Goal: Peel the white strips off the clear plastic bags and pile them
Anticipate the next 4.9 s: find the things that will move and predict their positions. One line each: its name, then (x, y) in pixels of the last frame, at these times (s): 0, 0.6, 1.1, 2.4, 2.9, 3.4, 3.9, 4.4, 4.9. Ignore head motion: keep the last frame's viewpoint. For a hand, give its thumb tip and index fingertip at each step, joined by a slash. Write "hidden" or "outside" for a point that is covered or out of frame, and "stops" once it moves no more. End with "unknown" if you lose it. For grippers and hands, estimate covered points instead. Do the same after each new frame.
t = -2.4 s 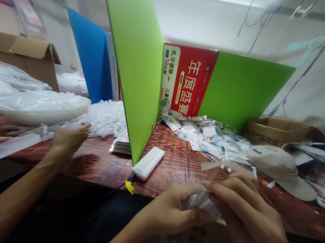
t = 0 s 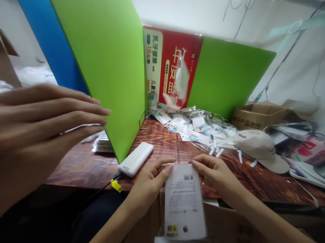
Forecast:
clear plastic bag with printed card: (184, 201) (188, 200) (184, 195) (202, 206) hidden hidden hidden hidden hidden
clear plastic bag with printed card: hidden hidden hidden hidden hidden hidden (166, 157) (169, 164) (170, 168)
white peel-off strip: hidden hidden hidden hidden hidden hidden (181, 156) (184, 165) (179, 172)
left hand: (175, 166)/(175, 161) (170, 167)/(173, 168) (164, 159)/(166, 149) (182, 183)/(173, 157) (170, 162)/(177, 158) (171, 162)/(179, 160) (168, 166)/(157, 140) (154, 172)/(167, 150) (159, 177)/(170, 154)
right hand: (190, 162)/(190, 168) (201, 166)/(197, 165) (202, 168)/(195, 159) (199, 170)/(191, 156) (214, 135)/(211, 138) (210, 136)/(211, 136) (187, 155)/(176, 146) (195, 191)/(173, 181) (193, 188)/(178, 187)

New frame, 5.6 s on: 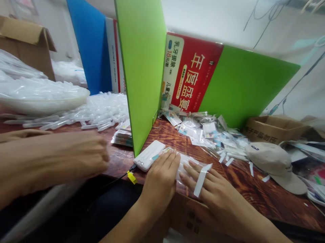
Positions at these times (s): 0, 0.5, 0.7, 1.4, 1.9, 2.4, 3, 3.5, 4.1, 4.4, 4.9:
clear plastic bag with printed card: (185, 169) (194, 178) (199, 186) (206, 209) (198, 216) (191, 183) (194, 192) (206, 199) (195, 179) (206, 203) hidden
white peel-off strip: (201, 180) (207, 175) (213, 156) (196, 161) (210, 161) (226, 162) hidden hidden hidden hidden hidden
left hand: (170, 172)/(181, 156) (188, 180)/(197, 167) (204, 191)/(210, 186) (198, 176)/(203, 165) (196, 182)/(203, 174) (179, 158)/(180, 156) (189, 161)/(184, 158) (191, 168)/(189, 164) (194, 164)/(176, 146) (202, 204)/(189, 161) (180, 153)/(182, 151)
right hand: (193, 197)/(178, 176) (198, 184)/(188, 177) (209, 182)/(201, 174) (202, 171)/(195, 168) (201, 170)/(196, 175) (228, 165)/(222, 169) (202, 161)/(200, 160) (220, 170)/(214, 166) (219, 164)/(210, 155) (197, 177)/(192, 155) (264, 138)/(241, 136)

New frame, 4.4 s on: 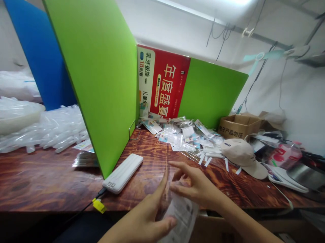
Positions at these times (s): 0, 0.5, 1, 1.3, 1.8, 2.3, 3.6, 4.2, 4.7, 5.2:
clear plastic bag with printed card: hidden hidden hidden (176, 148) (158, 157) (153, 172) (170, 183) (171, 153) (163, 190) (164, 191)
white peel-off strip: hidden hidden hidden hidden hidden hidden (171, 155) (171, 150) (156, 156) (157, 164)
left hand: (175, 218)/(165, 171) (151, 166)/(158, 162) (159, 172)/(167, 184) (155, 174)/(162, 177) (156, 184)/(146, 159) (147, 178)/(153, 156) (156, 181)/(151, 166) (152, 173)/(147, 159) (158, 175)/(160, 158) (159, 181)/(163, 164)
right hand: (171, 189)/(166, 165) (225, 138)/(209, 139) (179, 138)/(179, 139) (177, 137)/(176, 138) (172, 150)/(171, 143) unknown

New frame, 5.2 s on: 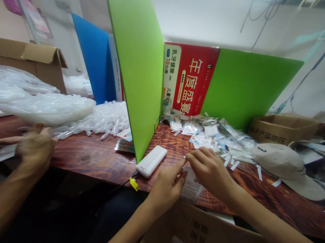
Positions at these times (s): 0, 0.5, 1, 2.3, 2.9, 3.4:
clear plastic bag with printed card: (191, 184) (184, 176) (183, 169) (200, 208) (198, 191) (203, 200)
white peel-off strip: (185, 157) (241, 138) hidden hidden hidden hidden
left hand: (186, 173)/(189, 158) (177, 161)/(179, 157) (167, 153)/(163, 151) (184, 172)/(186, 174) (190, 175)/(182, 153) (198, 203)/(187, 159)
right hand: (191, 160)/(186, 163) (246, 133)/(240, 138) (193, 220)/(195, 230) (227, 183)/(214, 178) (232, 179)/(217, 168) (208, 181)/(202, 161)

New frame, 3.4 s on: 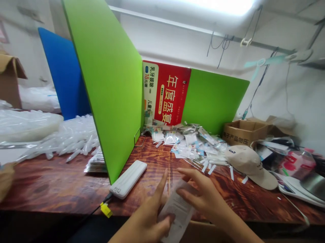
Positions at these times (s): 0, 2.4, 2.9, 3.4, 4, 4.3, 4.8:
clear plastic bag with printed card: hidden (164, 164) (162, 165) (168, 159) (163, 175) (165, 176) (169, 184)
left hand: (173, 216)/(164, 172) (24, 150)/(37, 153) unknown
right hand: (181, 191)/(176, 172) (180, 148)/(174, 147) (175, 151)/(171, 149) (182, 149)/(175, 146) (177, 193)/(160, 185) (178, 196)/(161, 182) (177, 185)/(164, 181)

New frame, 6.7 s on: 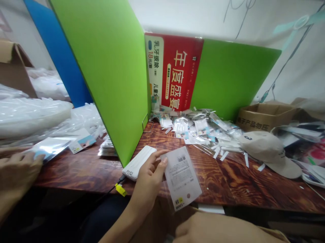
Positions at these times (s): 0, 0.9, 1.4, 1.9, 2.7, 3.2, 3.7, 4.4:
clear plastic bag with printed card: (181, 178) (192, 206) (185, 195) (191, 190) hidden hidden hidden hidden
clear plastic bag with printed card: hidden hidden hidden hidden (179, 124) (179, 124) (175, 123) (154, 158)
left hand: (169, 156)/(167, 153) (171, 167)/(175, 165) (166, 166)/(171, 166) (191, 189)/(170, 152) (164, 157)/(174, 150) (168, 158)/(176, 157) (164, 153)/(169, 154) (174, 165)/(176, 153)
right hand: outside (207, 167)/(202, 162) (200, 170)/(194, 162) (197, 165)/(197, 138) (236, 127)/(220, 130) unknown

